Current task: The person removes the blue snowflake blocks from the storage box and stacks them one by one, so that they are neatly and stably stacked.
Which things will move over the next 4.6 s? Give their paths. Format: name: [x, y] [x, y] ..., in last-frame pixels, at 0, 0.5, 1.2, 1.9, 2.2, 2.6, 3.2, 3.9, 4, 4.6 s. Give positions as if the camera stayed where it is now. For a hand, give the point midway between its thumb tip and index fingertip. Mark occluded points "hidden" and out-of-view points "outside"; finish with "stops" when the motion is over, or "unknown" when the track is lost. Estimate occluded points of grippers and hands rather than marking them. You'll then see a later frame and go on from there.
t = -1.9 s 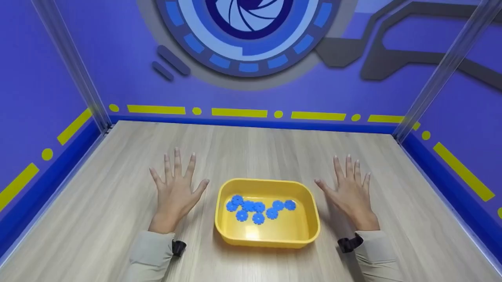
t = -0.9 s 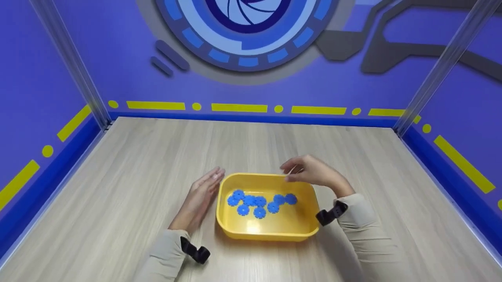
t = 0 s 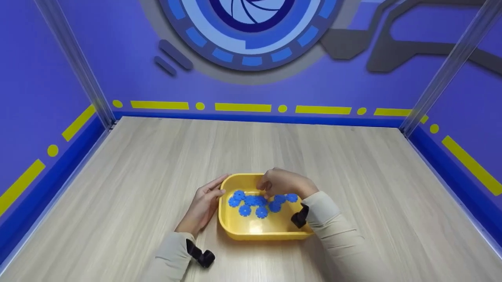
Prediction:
blue snowflake block: [262, 201] [262, 201] [260, 201] [268, 200] [271, 194] [278, 186] [302, 175] [329, 180] [331, 182] [334, 190]
right hand: [264, 197] [263, 203] [265, 204] [269, 198] [271, 192] [278, 184] [304, 174] [334, 179] [335, 181] [338, 189]

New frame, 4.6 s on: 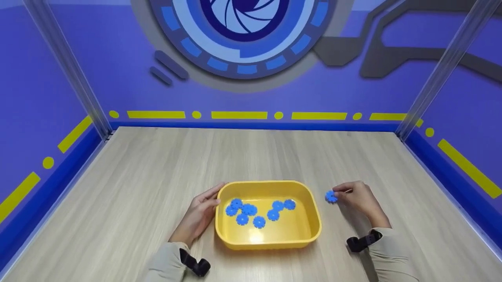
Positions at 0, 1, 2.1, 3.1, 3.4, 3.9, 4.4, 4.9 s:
right hand: [336, 195] [335, 197] [325, 180] [283, 196] [276, 205] [274, 214] stops

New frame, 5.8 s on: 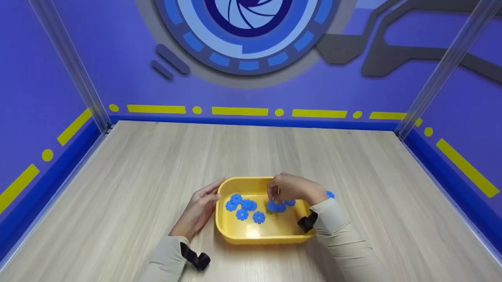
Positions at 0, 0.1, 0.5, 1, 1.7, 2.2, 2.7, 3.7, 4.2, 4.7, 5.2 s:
blue snowflake block: [272, 206] [273, 205] [276, 199] [284, 188] [304, 180] [321, 184] [328, 190] [329, 194] stops
right hand: [276, 204] [277, 204] [280, 199] [287, 188] [310, 180] [327, 185] [333, 190] [334, 194] [334, 195] [334, 194] [336, 191]

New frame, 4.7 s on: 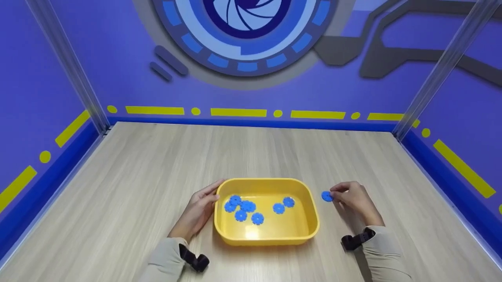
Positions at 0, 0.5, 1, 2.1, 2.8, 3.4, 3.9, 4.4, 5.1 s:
right hand: [333, 195] [335, 192] [328, 185] [271, 190] [246, 207] [246, 208] [248, 209] [248, 209] [250, 201]

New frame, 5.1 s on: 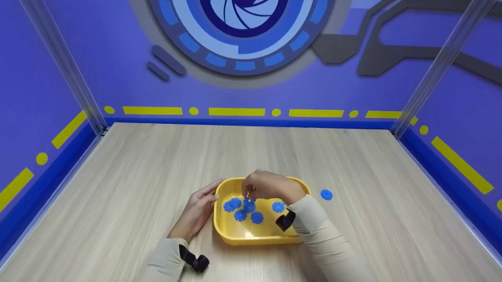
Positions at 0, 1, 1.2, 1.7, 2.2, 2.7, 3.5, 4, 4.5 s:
blue snowflake block: [249, 202] [265, 189] [273, 186] [296, 183] [312, 185] [322, 189] [327, 193] stops
right hand: [250, 200] [267, 188] [276, 186] [301, 184] [317, 185] [327, 188] [333, 191] stops

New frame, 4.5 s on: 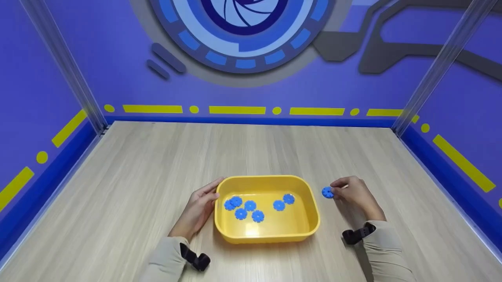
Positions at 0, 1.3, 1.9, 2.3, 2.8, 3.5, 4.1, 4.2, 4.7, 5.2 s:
blue snowflake block: [257, 216] [257, 216] [257, 216] [257, 216] [257, 216] [257, 216] [257, 217] [257, 217] [256, 213] [261, 204]
right hand: [333, 191] [323, 175] [301, 175] [282, 183] [266, 200] [259, 217] [258, 220] [258, 220] [259, 213] [263, 204]

